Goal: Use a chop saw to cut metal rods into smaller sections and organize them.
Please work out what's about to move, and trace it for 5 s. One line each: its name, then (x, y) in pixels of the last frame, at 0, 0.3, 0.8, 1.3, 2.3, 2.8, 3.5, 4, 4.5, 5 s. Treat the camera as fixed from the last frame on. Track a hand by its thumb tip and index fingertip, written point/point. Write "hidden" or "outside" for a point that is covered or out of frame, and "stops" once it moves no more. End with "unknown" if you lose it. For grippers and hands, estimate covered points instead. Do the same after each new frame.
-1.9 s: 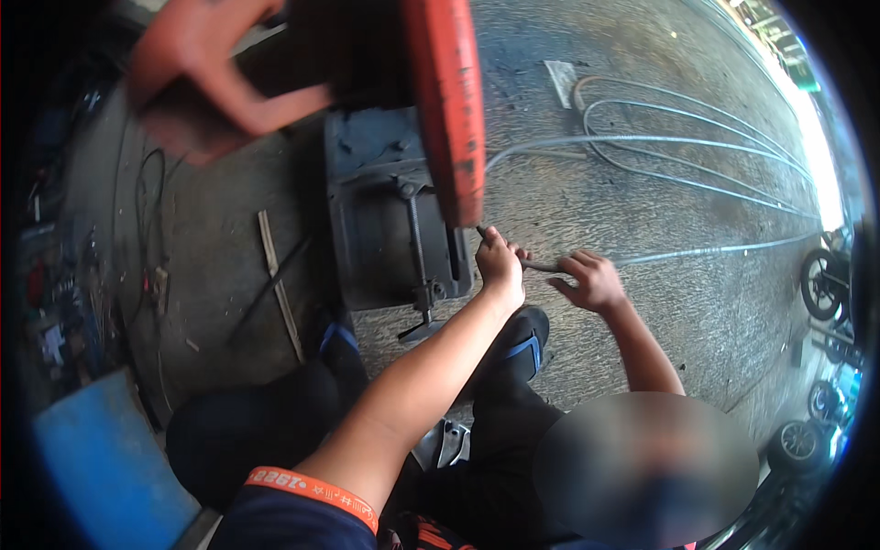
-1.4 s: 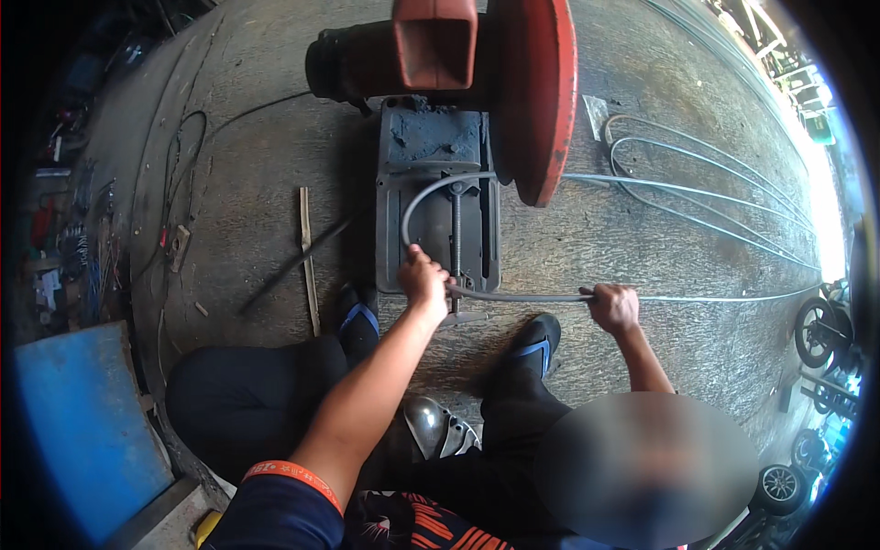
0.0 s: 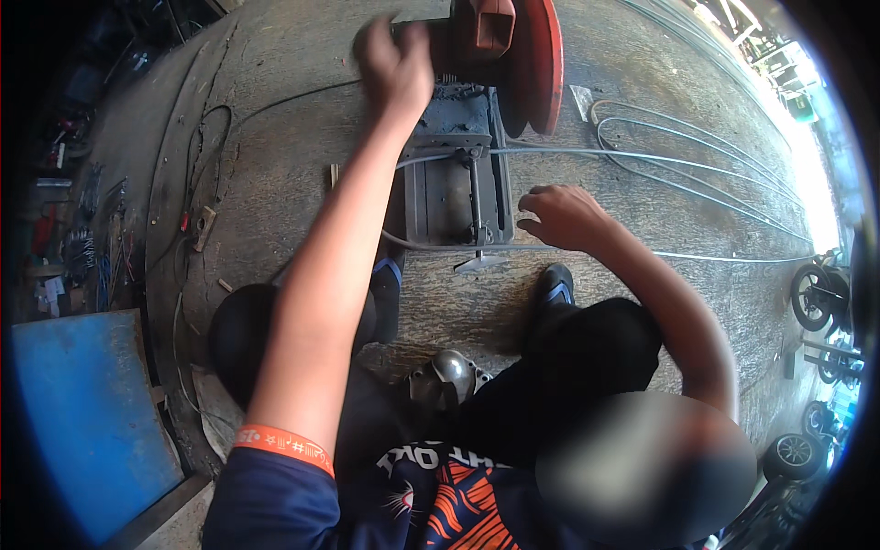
red chop saw head: (495, 48) (505, 62) (510, 70) (515, 65) (496, 54) (496, 54) (496, 54) (513, 65) stops
left hand: (422, 38)/(399, 28) (527, 10)/(515, 1) (523, 16)/(509, 6) (528, 7)/outside (363, 208)/(362, 226) (368, 221)/(382, 232) (390, 191)/(380, 205) (531, 2)/(516, 1) outside outside
right hand: (524, 225)/(529, 214) (488, 265)/(489, 260) (507, 242)/(516, 248) (497, 256)/(503, 256) (471, 270)/(486, 255) (470, 271)/(488, 257) (460, 261)/(483, 258) (482, 264)/(493, 261) (489, 266)/(497, 268) (484, 262)/(489, 265)

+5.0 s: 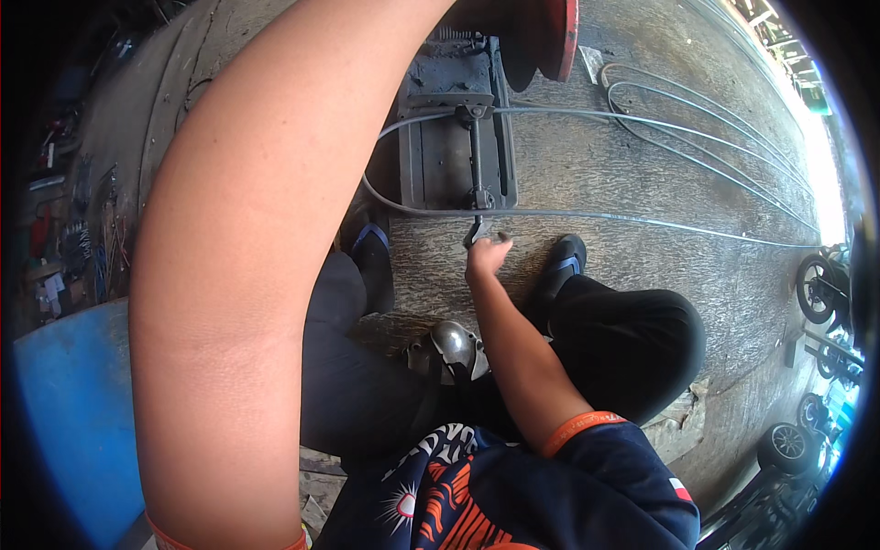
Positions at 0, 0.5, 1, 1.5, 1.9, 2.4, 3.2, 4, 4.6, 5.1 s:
left hand: outside outside outside outside outside outside outside outside outside (364, 174)/(361, 194)
right hand: (485, 229)/(491, 231) (480, 230)/(489, 230) (491, 227)/(483, 230) (485, 226)/(489, 232) (491, 222)/(483, 229) (488, 219)/(486, 227) (495, 221)/(476, 221) (497, 217)/(475, 219) (485, 230)/(489, 222) (482, 223)/(474, 219)

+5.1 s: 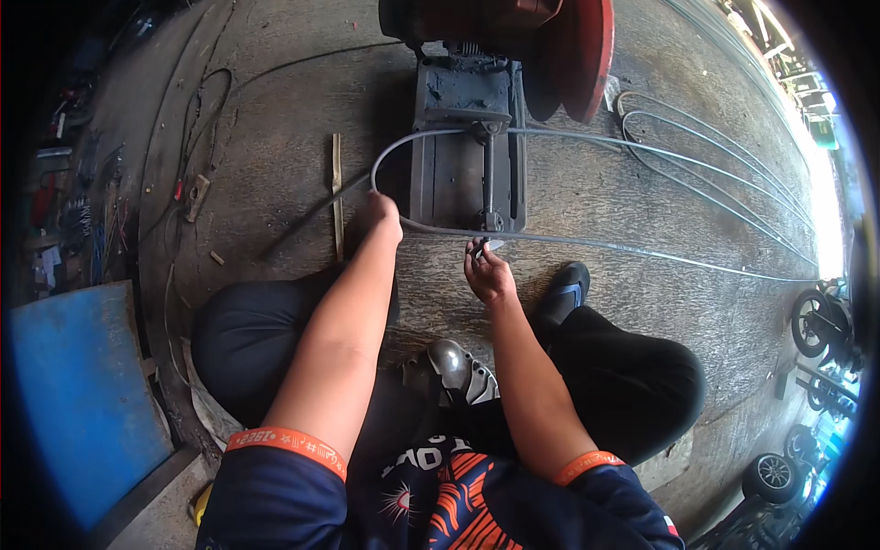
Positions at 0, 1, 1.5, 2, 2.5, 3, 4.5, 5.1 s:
red chop saw head: (529, 30) (529, 30) (529, 30) (529, 30) (529, 30) (529, 30) (529, 30) (556, 43)
left hand: (374, 184)/(368, 203) (370, 193)/(389, 201) (371, 192)/(391, 201) (372, 192)/(388, 198) (372, 192)/(388, 197) (372, 190)/(391, 202) (406, 27)/(365, 36) outside
right hand: (489, 243)/(480, 239) (491, 253)/(476, 249) (497, 242)/(488, 241) (483, 247)/(493, 246) (490, 247)/(479, 244) (493, 248)/(502, 249) (492, 247)/(483, 243) (483, 256)/(499, 241)

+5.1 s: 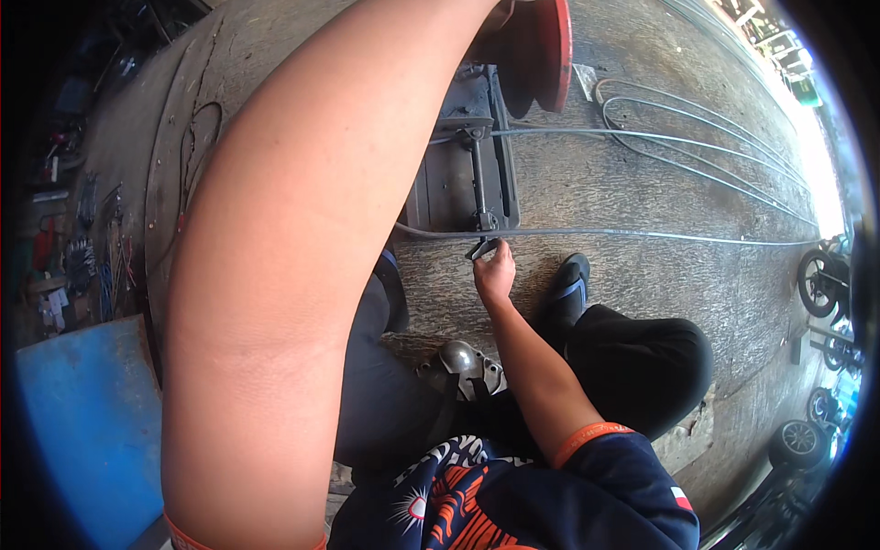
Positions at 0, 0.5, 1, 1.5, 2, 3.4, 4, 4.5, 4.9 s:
right hand: (482, 256)/(496, 240) (495, 237)/(484, 239) (473, 243)/(488, 239) (502, 237)/(479, 240) (465, 253)/(500, 239) (501, 242)/(488, 239) (505, 238)/(484, 244) (468, 251)/(499, 246) (470, 250)/(492, 241)

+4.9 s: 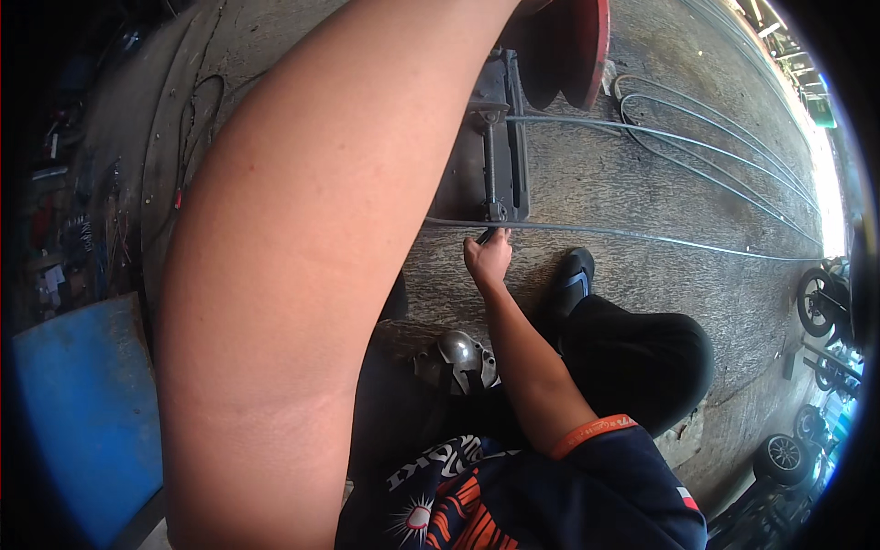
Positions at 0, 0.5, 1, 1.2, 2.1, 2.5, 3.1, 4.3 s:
red chop saw head: (553, 39) (554, 34) (522, 11) stops
left hand: outside outside (456, 191)/(455, 187) (468, 250)/(476, 248) (456, 250)/(470, 246) (487, 232)/(497, 233) (486, 233)/(498, 234) (487, 225)/(497, 228)
right hand: (476, 239)/(498, 231) (500, 247)/(484, 230) (524, 228)/(515, 230) (533, 227)/(525, 233) (523, 235)/(519, 242) (474, 239)/(495, 237) (482, 245)/(486, 244) (494, 249)/(490, 245)

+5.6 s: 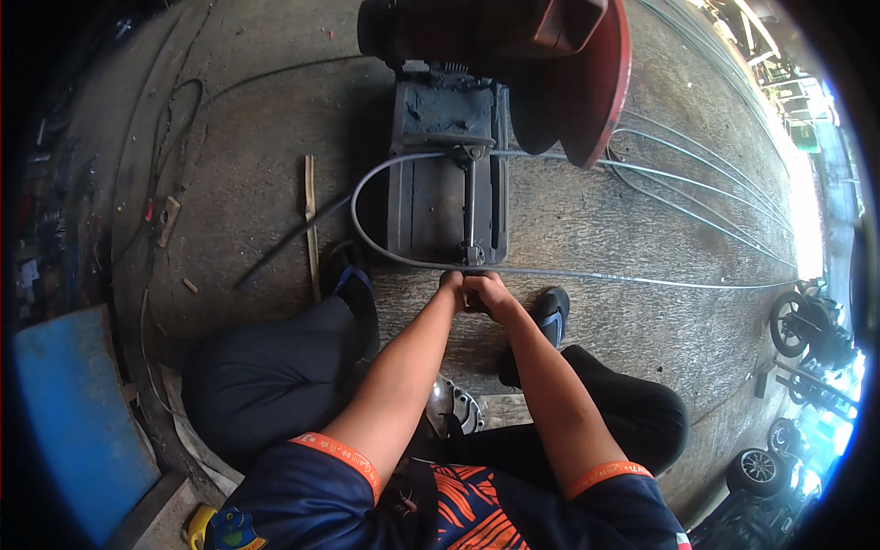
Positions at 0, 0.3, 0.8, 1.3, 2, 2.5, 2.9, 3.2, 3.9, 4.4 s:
red chop saw head: (529, 39) (529, 39) (527, 34) (527, 38) (528, 98) (510, 120) (511, 137) (508, 132) (505, 143) (501, 150)
left hand: (462, 266)/(473, 271) (430, 214)/(434, 228) outside outside (543, 60)/(519, 42) (521, 165)/(498, 165) (515, 193)/(498, 205) (513, 210)/(496, 200) (512, 228)/(498, 189) (510, 234)/(497, 201)
right hand: (462, 283)/(458, 285) (457, 277)/(455, 282) (452, 273)/(456, 277) (636, 93)/(631, 86) (568, 69)/(608, 25) (554, 146)/(589, 101) (544, 165)/(580, 124) (542, 175)/(578, 135) (538, 185)/(578, 155) (536, 189)/(575, 158)

